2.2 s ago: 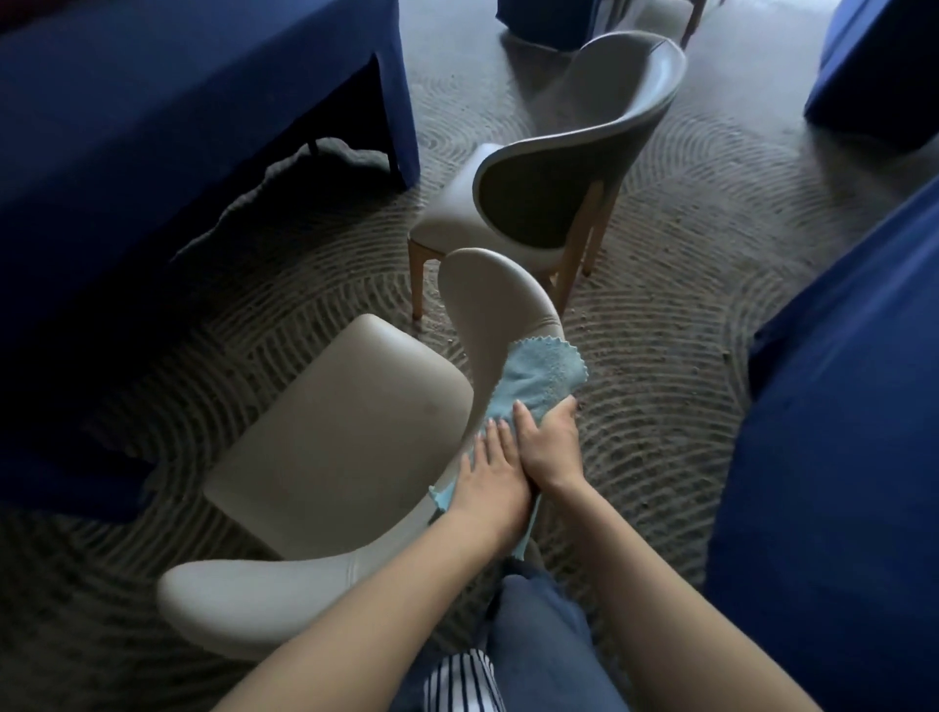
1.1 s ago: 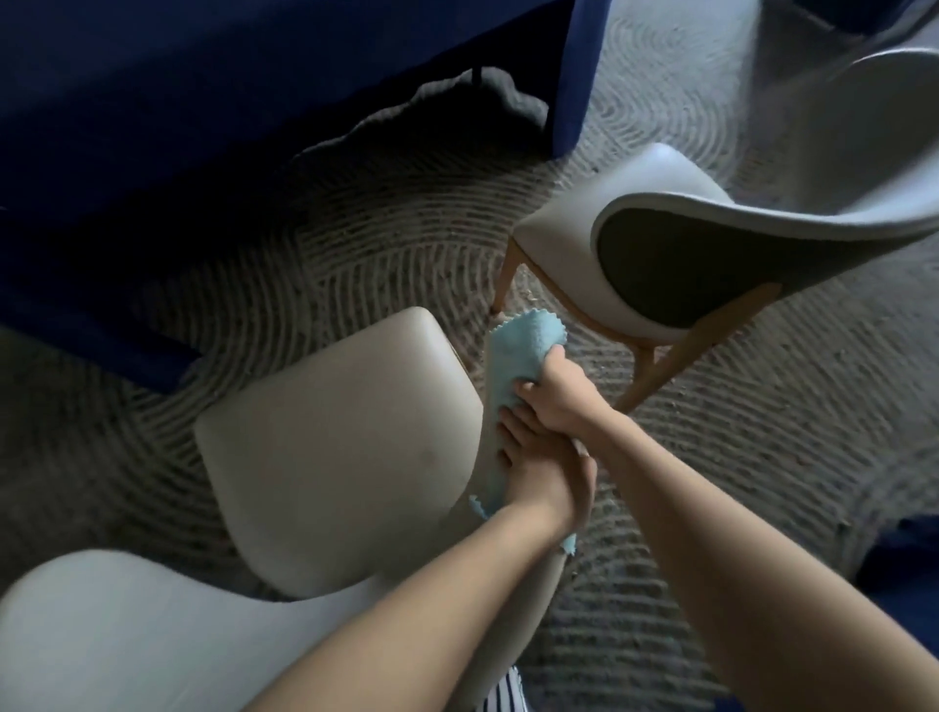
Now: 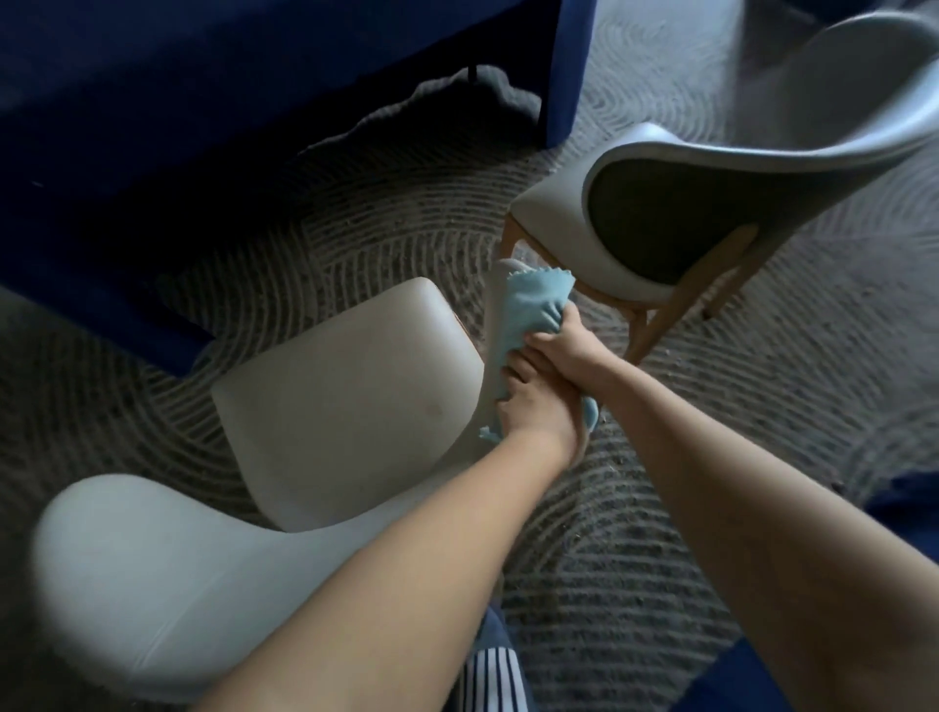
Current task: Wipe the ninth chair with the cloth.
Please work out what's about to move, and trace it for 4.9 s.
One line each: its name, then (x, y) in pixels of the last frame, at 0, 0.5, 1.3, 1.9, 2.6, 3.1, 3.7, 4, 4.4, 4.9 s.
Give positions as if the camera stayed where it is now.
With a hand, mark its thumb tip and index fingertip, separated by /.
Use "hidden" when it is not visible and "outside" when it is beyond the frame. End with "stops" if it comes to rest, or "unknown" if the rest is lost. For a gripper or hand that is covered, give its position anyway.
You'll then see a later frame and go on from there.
light blue cleaning cloth: (525, 330) (515, 414) (370, 596) (363, 583) (168, 604) (234, 602) (469, 461) (495, 398) (498, 371) (482, 425)
left hand: (563, 399)/(520, 341) (510, 512)/(502, 426) (287, 645)/(345, 574) (370, 636)/(369, 532) (115, 673)/(151, 600) (252, 621)/(267, 593) (486, 485)/(469, 488) (534, 395)/(516, 381) (569, 372)/(536, 369) (525, 459)/(509, 417)
right hand: (524, 335)/(550, 303) (517, 426)/(570, 358) (395, 567)/(490, 536) (432, 602)/(404, 522) (203, 690)/(217, 601) (320, 613)/(302, 572) (529, 457)/(498, 434) (565, 396)/(518, 372) (533, 374)/(490, 347) (529, 456)/(509, 414)

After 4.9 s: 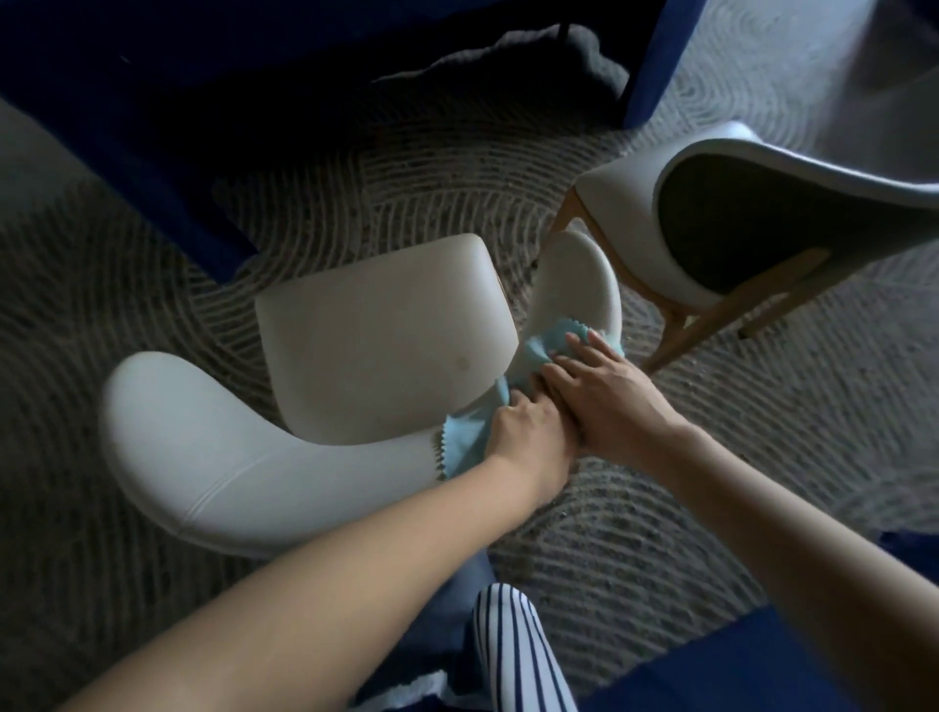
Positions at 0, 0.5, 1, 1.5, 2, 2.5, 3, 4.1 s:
light blue cleaning cloth: (521, 382) (390, 470) (236, 485) (141, 445) (136, 411) (128, 403) (162, 443) (403, 482)
left hand: (556, 421)/(548, 380) (400, 503)/(419, 447) (194, 507)/(238, 492) (98, 433)/(156, 431) (99, 392)/(137, 389) (118, 383)/(154, 361) (127, 465)/(157, 429) (395, 560)/(410, 549)
right hand: (559, 420)/(548, 377) (414, 521)/(414, 473) (251, 544)/(254, 499) (155, 486)/(158, 453) (127, 410)/(146, 389) (135, 415)/(167, 369) (160, 484)/(194, 465) (465, 529)/(463, 465)

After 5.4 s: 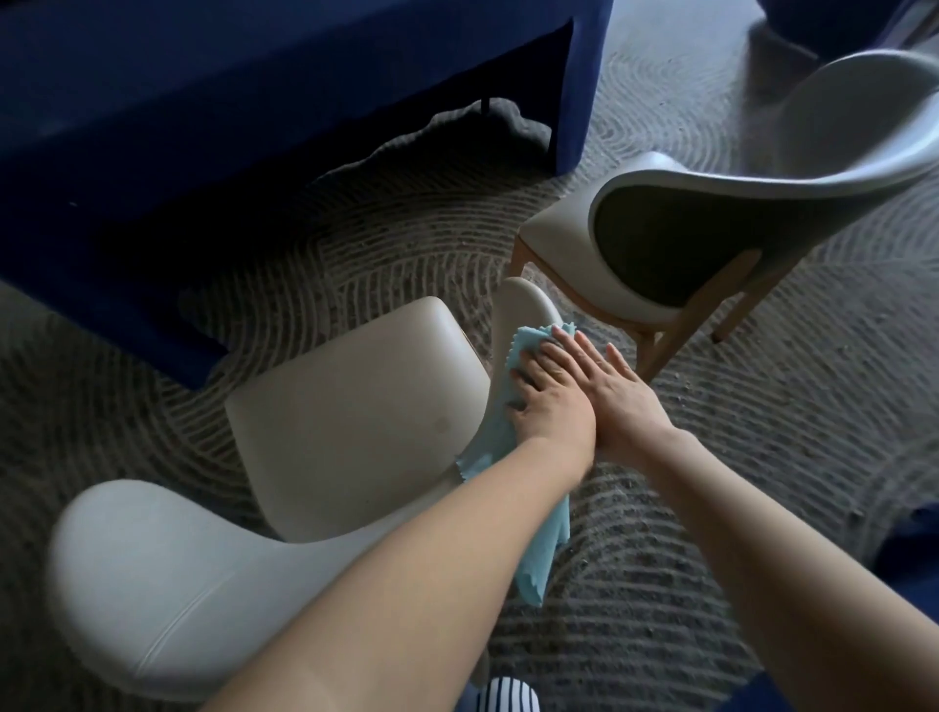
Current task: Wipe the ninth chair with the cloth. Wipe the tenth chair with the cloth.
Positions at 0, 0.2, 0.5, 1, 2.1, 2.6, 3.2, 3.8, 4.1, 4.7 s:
light blue cleaning cloth: (516, 426) (520, 420) (516, 425) (481, 472) (104, 620) (41, 560) outside outside hidden hidden
left hand: (547, 385)/(526, 345) (554, 381)/(529, 336) (549, 394)/(524, 347) (497, 509)/(496, 442) (39, 670)/(117, 622) (15, 566)/(60, 515) outside outside unknown
right hand: (550, 408)/(536, 340) (552, 398)/(540, 323) (549, 402)/(536, 332) (530, 562)/(519, 465) (52, 702)/(113, 605) (29, 621)/(59, 527) (0, 591)/(20, 573) outside unknown

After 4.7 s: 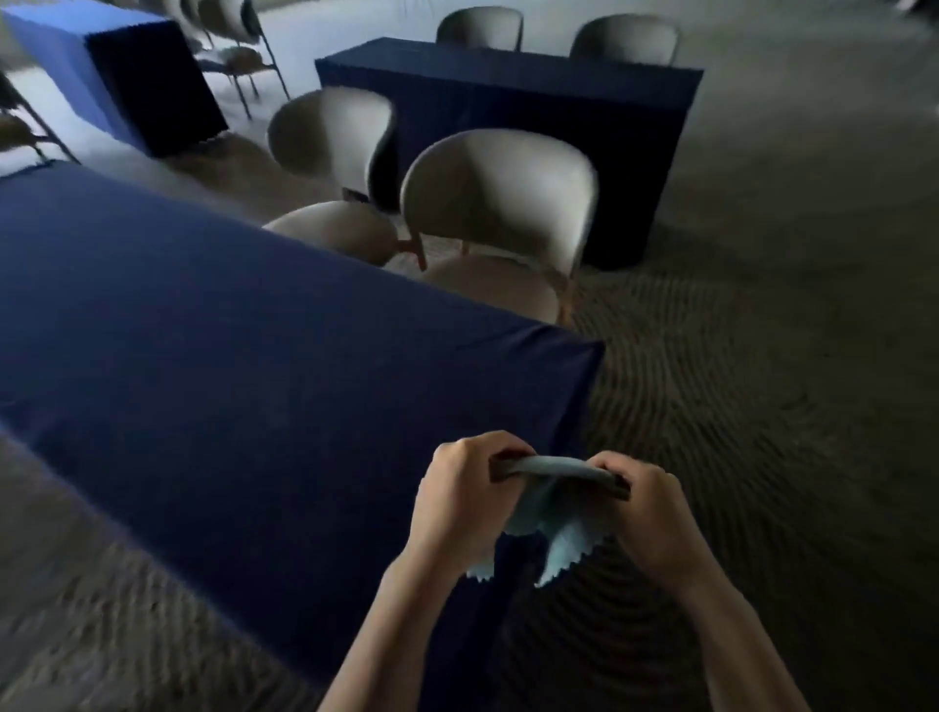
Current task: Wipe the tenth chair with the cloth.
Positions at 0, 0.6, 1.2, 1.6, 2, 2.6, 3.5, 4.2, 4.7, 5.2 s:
light blue cleaning cloth: (546, 499) (729, 372) (745, 233) (694, 174) (626, 146) (597, 125) (575, 171) (566, 184) (566, 203) (568, 200)
left hand: (518, 473)/(541, 452) (710, 360)/(727, 350) (723, 213)/(724, 228) (673, 168)/(679, 165) (623, 147)/(616, 156) (574, 125)/(574, 125) (579, 180)/(558, 187) (587, 177)/(569, 194) (586, 203)/(569, 207) (584, 198)/(562, 202)
right hand: (566, 484)/(572, 496) (752, 363)/(753, 364) (749, 229)/(738, 210) (698, 160)/(684, 156) (635, 139)/(619, 136) (601, 111)/(575, 110) (574, 151)/(549, 150) (580, 185)/(558, 187) (588, 201)/(567, 206) (588, 206)/(570, 202)

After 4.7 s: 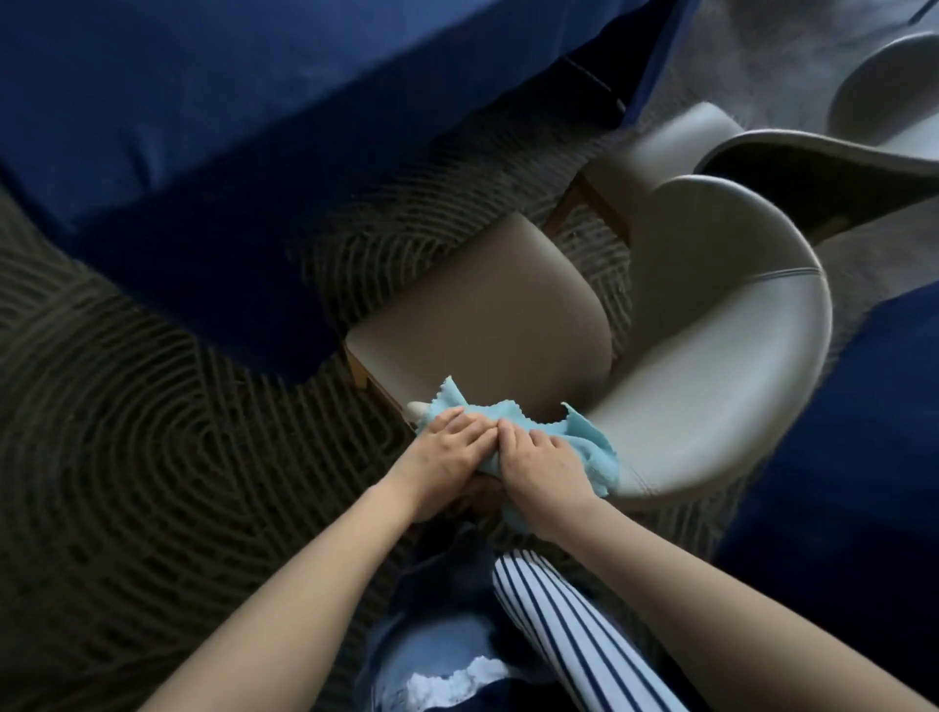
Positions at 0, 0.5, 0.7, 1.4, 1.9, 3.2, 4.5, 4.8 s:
light blue cleaning cloth: (514, 433) (521, 441) (566, 452) (744, 438) (734, 385) (743, 243) (699, 231) (721, 217)
left hand: (490, 471)/(496, 432) (507, 477)/(515, 423) (551, 488)/(553, 435) (726, 448)/(720, 404) (780, 400)/(734, 395) (771, 206)/(734, 208) (721, 207)/(688, 183) (766, 229)/(744, 186)
right hand: (518, 499)/(513, 441) (508, 499)/(523, 452) (563, 493)/(567, 461) (746, 457)/(738, 393) (785, 404)/(752, 362) (767, 222)/(732, 204) (710, 193)/(671, 182) (748, 241)/(697, 198)

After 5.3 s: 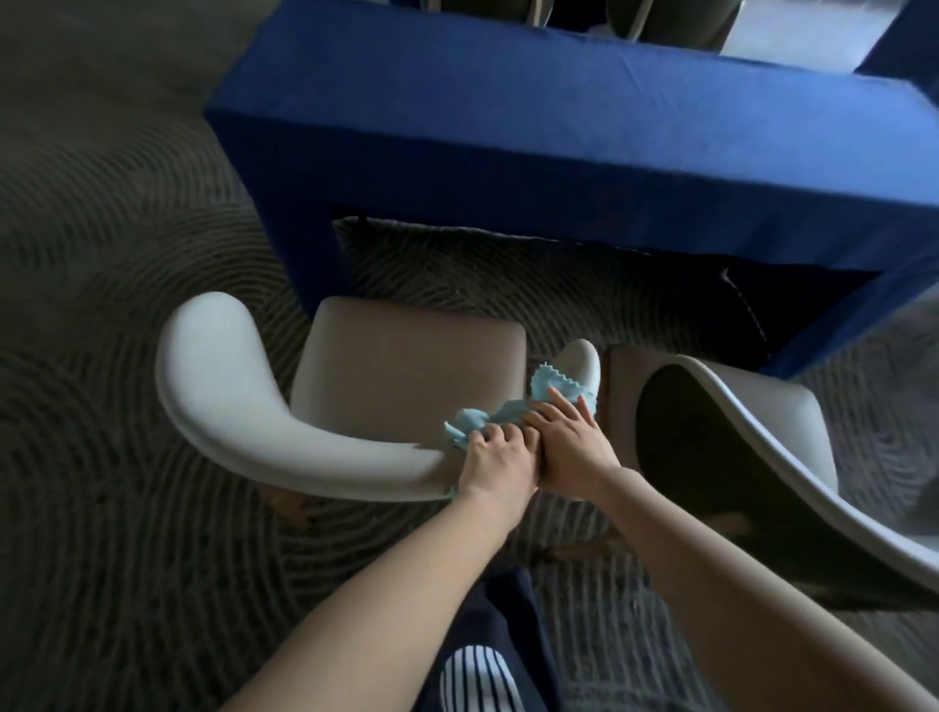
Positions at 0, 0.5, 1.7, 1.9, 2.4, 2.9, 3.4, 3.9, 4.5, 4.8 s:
light blue cleaning cloth: (524, 411) (456, 442) (349, 465) (344, 460) (274, 434) (203, 359) (204, 348) (208, 357) (205, 369) (202, 385)
left hand: (515, 457)/(517, 419) (434, 482)/(455, 444) (290, 504)/(259, 474) (281, 504)/(256, 478) (229, 485)/(232, 422) (169, 368)/(187, 323) (182, 310)/(214, 284) (166, 321)/(185, 270) (174, 369)/(156, 311) (174, 398)/(141, 327)
right hand: (516, 454)/(508, 408) (446, 497)/(461, 428) (346, 509)/(333, 426) (339, 517)/(302, 450) (309, 509)/(265, 437) (177, 398)/(199, 335) (178, 335)/(217, 292) (192, 321)/(224, 278) (189, 337)/(185, 286) (185, 372)/(169, 316)

